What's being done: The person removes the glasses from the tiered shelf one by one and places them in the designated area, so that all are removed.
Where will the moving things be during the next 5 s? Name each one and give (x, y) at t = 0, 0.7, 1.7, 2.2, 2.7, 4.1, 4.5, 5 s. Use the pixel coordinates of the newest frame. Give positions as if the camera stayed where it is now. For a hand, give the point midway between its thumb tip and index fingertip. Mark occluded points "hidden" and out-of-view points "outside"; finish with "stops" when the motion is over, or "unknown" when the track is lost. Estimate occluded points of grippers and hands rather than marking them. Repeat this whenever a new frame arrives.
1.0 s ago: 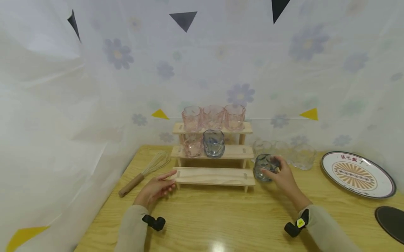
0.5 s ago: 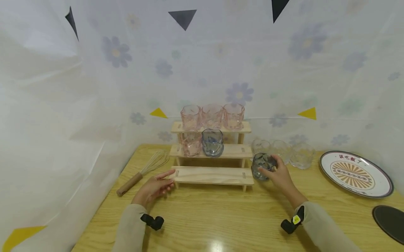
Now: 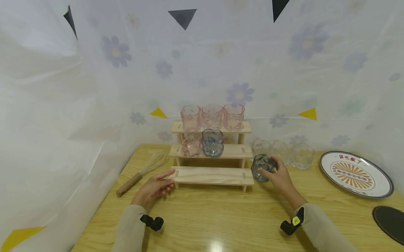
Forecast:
blue-gray glass: (213, 143) (213, 143) (213, 143) (213, 143) (213, 143) (216, 144) (220, 146) (231, 149)

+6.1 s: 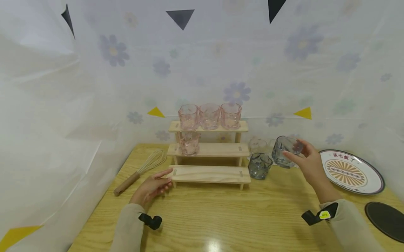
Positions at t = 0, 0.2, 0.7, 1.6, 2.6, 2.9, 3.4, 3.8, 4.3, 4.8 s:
blue-gray glass: (285, 152) (288, 155) (285, 164) (281, 167) stops
right hand: (293, 144) (296, 148) (291, 159) (287, 162) (291, 160) (295, 152) (270, 147) (242, 146) (216, 144) (199, 138)

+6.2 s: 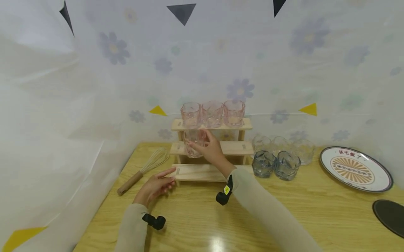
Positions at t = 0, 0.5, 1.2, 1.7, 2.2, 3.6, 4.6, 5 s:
pink glass: (195, 143) (206, 150) (247, 154) (293, 153) (318, 159) (311, 168) stops
right hand: (196, 136) (208, 143) (252, 148) (298, 147) (325, 153) (317, 164) (316, 144) (276, 130)

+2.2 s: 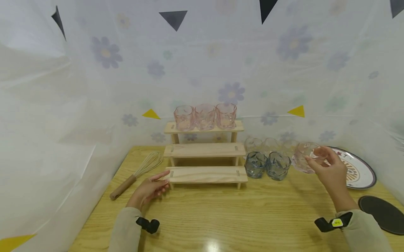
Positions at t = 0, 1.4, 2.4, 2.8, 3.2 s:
pink glass: (306, 157) (300, 166) stops
right hand: (313, 153) (306, 163) (304, 144) (267, 131) (240, 118)

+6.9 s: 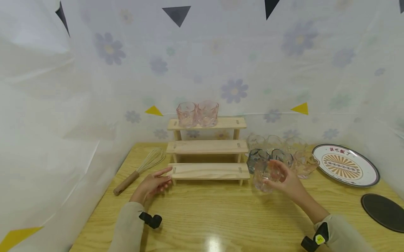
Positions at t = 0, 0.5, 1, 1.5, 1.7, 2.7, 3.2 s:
right hand: (269, 171) (267, 174) (266, 176) (268, 175) (272, 170) (238, 128) (220, 112)

